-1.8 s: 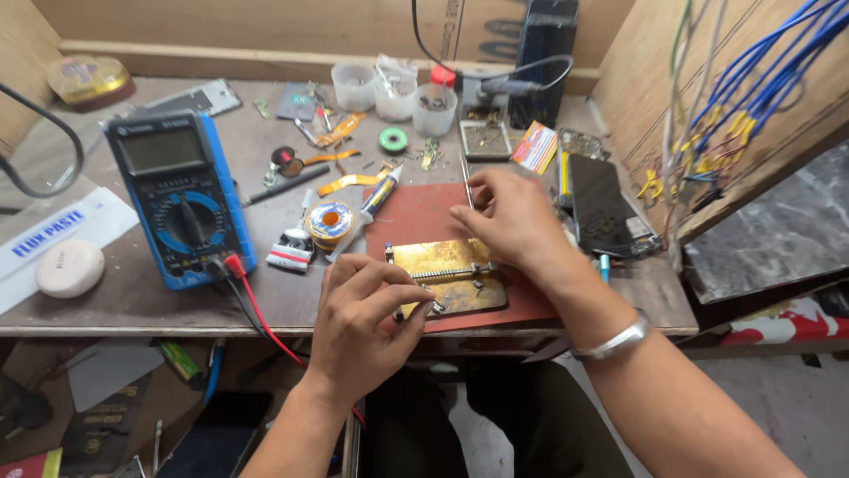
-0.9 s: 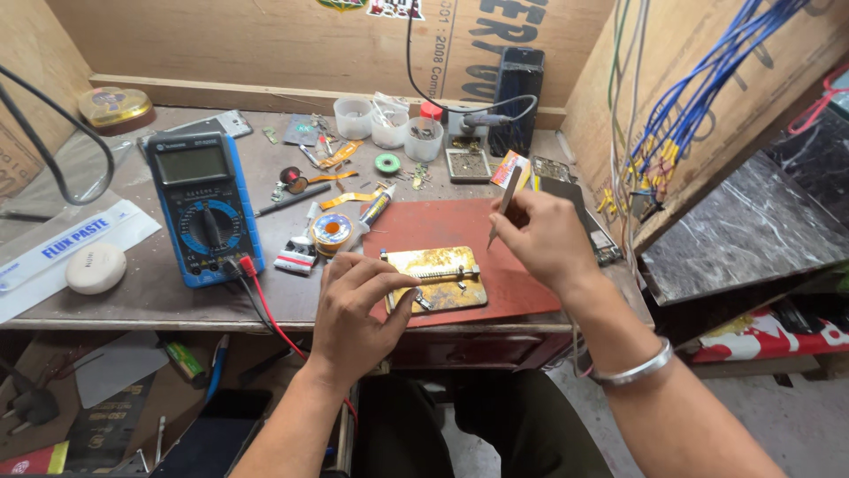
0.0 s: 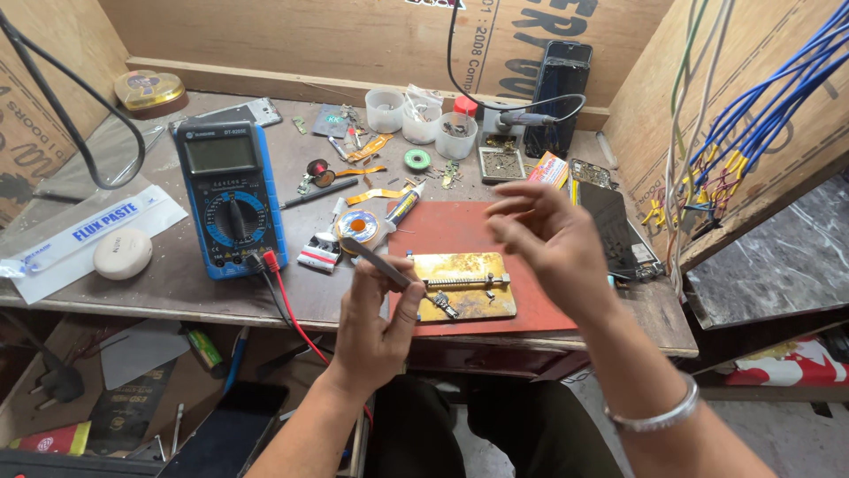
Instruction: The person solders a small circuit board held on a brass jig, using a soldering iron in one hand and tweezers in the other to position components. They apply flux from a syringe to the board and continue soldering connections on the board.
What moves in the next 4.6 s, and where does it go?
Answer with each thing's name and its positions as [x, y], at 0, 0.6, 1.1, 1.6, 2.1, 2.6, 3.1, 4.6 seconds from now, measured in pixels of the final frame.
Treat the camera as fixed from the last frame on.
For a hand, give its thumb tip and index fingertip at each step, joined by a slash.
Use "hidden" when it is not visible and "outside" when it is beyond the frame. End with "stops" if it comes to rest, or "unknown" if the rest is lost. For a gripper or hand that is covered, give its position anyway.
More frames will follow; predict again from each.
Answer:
metal tweezers: [387, 270] [402, 290] [400, 309] [392, 330] [398, 328] [397, 331] [397, 331] [403, 335]
blue-grey soldering iron: [523, 118] [528, 120] [557, 200] [536, 285] [539, 290] stops
left hand: [420, 285]/[409, 265] [431, 303]/[420, 288] [438, 314]/[426, 297] [439, 325]/[420, 303] [446, 320]/[427, 299] [447, 323]/[428, 301] stops
right hand: [497, 224]/[499, 193] [505, 124]/[526, 115] [563, 221]/[569, 185] [526, 297]/[550, 280] [523, 302]/[551, 281] [533, 301]/[547, 275] [531, 301]/[539, 274] [531, 308]/[537, 276]

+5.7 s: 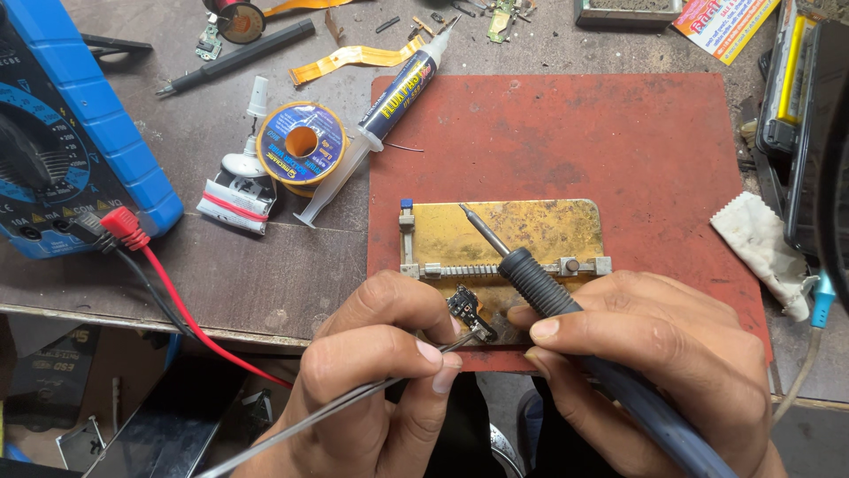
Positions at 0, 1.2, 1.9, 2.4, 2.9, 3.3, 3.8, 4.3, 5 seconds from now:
metal tweezers: [342, 402] [346, 405] [346, 409] [352, 413] [349, 416] [350, 417] [349, 414] [349, 409] [383, 308]
blue-grey soldering iron: [613, 372] [586, 392] [625, 375] [642, 366] [634, 364] [630, 364] [637, 362] [633, 359] [639, 324]
left hand: [459, 356]/[409, 344] [461, 355]/[416, 343] [463, 355]/[419, 343] [466, 356]/[421, 349] [466, 360]/[421, 355] [463, 365]/[423, 354] [463, 362]/[423, 358] [465, 362]/[421, 352] [464, 326]/[437, 314]
right hand: [531, 352]/[548, 315] [538, 383]/[519, 342] [565, 343]/[567, 317] [573, 330]/[594, 303] [567, 331]/[581, 301] [564, 333]/[580, 303] [568, 331]/[584, 301] [572, 324]/[581, 267] [581, 293]/[582, 230]

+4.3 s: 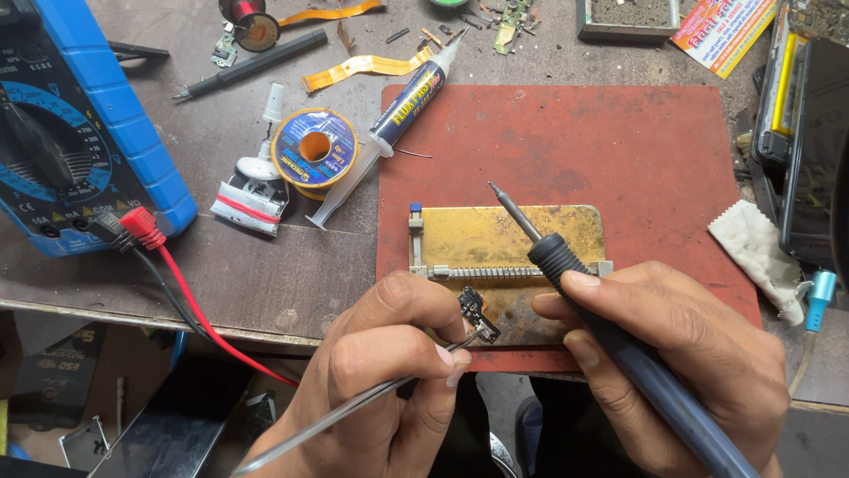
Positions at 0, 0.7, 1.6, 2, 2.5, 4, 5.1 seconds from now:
metal tweezers: [358, 400] [391, 304] [417, 282] [417, 293] stops
blue-grey soldering iron: [629, 355] [635, 322] [758, 328] [754, 337] stops
left hand: [469, 357]/[429, 344] [468, 322]/[444, 309] [473, 310]/[449, 287] [475, 321]/[447, 302] stops
right hand: [571, 322]/[580, 266] [580, 292]/[581, 231] [645, 327]/[625, 288] [631, 335]/[615, 300] [622, 319]/[616, 296] [622, 315]/[618, 295] [626, 312]/[621, 293]

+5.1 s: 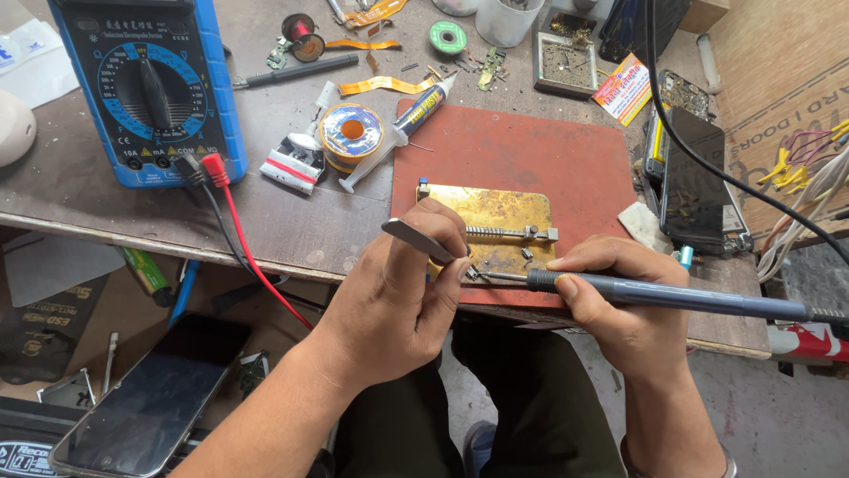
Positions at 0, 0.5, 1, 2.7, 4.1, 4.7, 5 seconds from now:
left hand: [465, 267]/[456, 238] [465, 267]/[456, 242] [466, 265]/[455, 242] [462, 264]/[453, 212] [465, 265]/[458, 238] stops

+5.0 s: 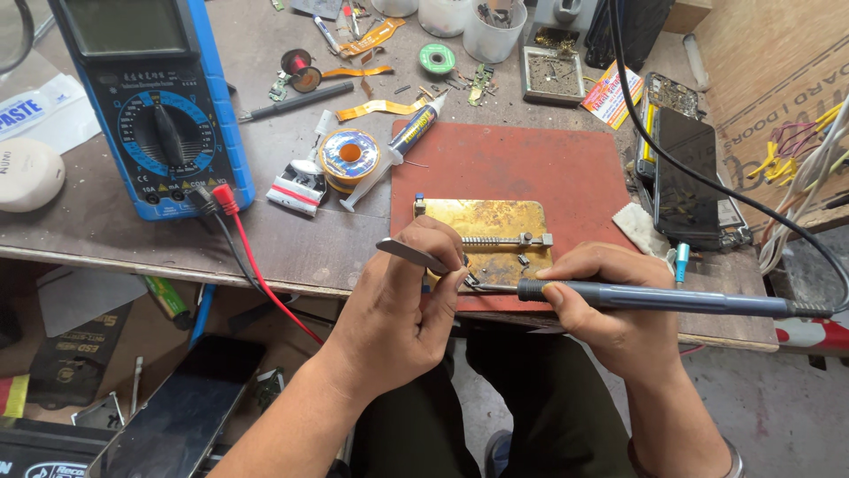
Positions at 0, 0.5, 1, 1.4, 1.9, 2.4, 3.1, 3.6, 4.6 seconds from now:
metal tweezers: [418, 258] [421, 251] [424, 238] [403, 225] [366, 217] [353, 213] [357, 215] [358, 216] [397, 225]
blue-grey soldering iron: [633, 297] [655, 271] [656, 256] [662, 255] [609, 275] [509, 292] [523, 303] [557, 310] [540, 310]
small black circuit board: [470, 279] [470, 279] [470, 279] [470, 279] [470, 279] [460, 269] [467, 278] [484, 287] [467, 282]
left hand: [459, 274]/[451, 254] [458, 271]/[450, 247] [462, 262]/[445, 237] [452, 252]/[435, 233] [420, 240]/[397, 220] [410, 233]/[385, 214] [411, 234]/[386, 212] [411, 234]/[387, 213] [442, 243]/[431, 209]
right hand: [553, 289]/[551, 279] [603, 256]/[585, 247] [608, 231]/[585, 222] [619, 230]/[594, 214] [543, 262]/[568, 206] [459, 274]/[481, 234] [469, 281]/[482, 248] [511, 286]/[512, 254] [484, 283]/[502, 248]

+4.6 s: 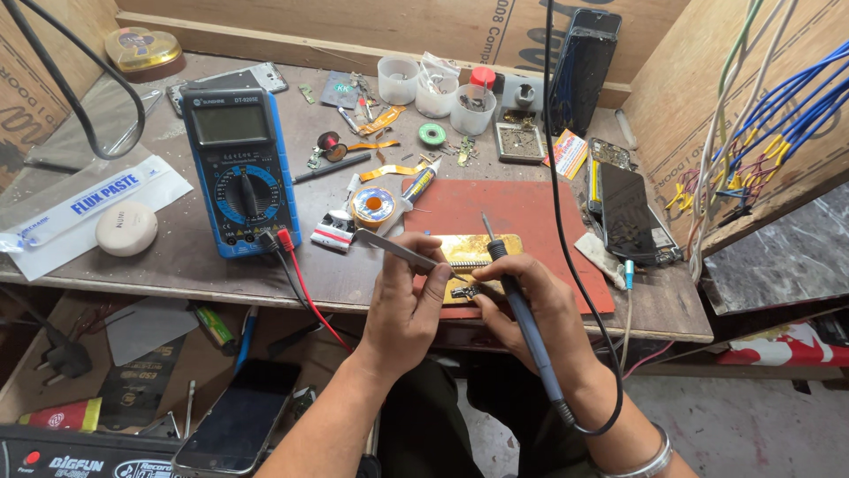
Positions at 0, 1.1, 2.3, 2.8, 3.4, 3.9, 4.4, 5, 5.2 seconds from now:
metal tweezers: [410, 256] [436, 268] [434, 266] [438, 268] stops
blue-grey soldering iron: [523, 316] [587, 298] [584, 344] [581, 345] [582, 346] [581, 350] [579, 352] stops
left hand: [444, 268]/[435, 243] [456, 281]/[474, 266] [453, 281]/[473, 267] [453, 284]/[474, 267] stops
right hand: [478, 299]/[489, 270] [550, 284]/[531, 258] [497, 315]/[512, 304] stops

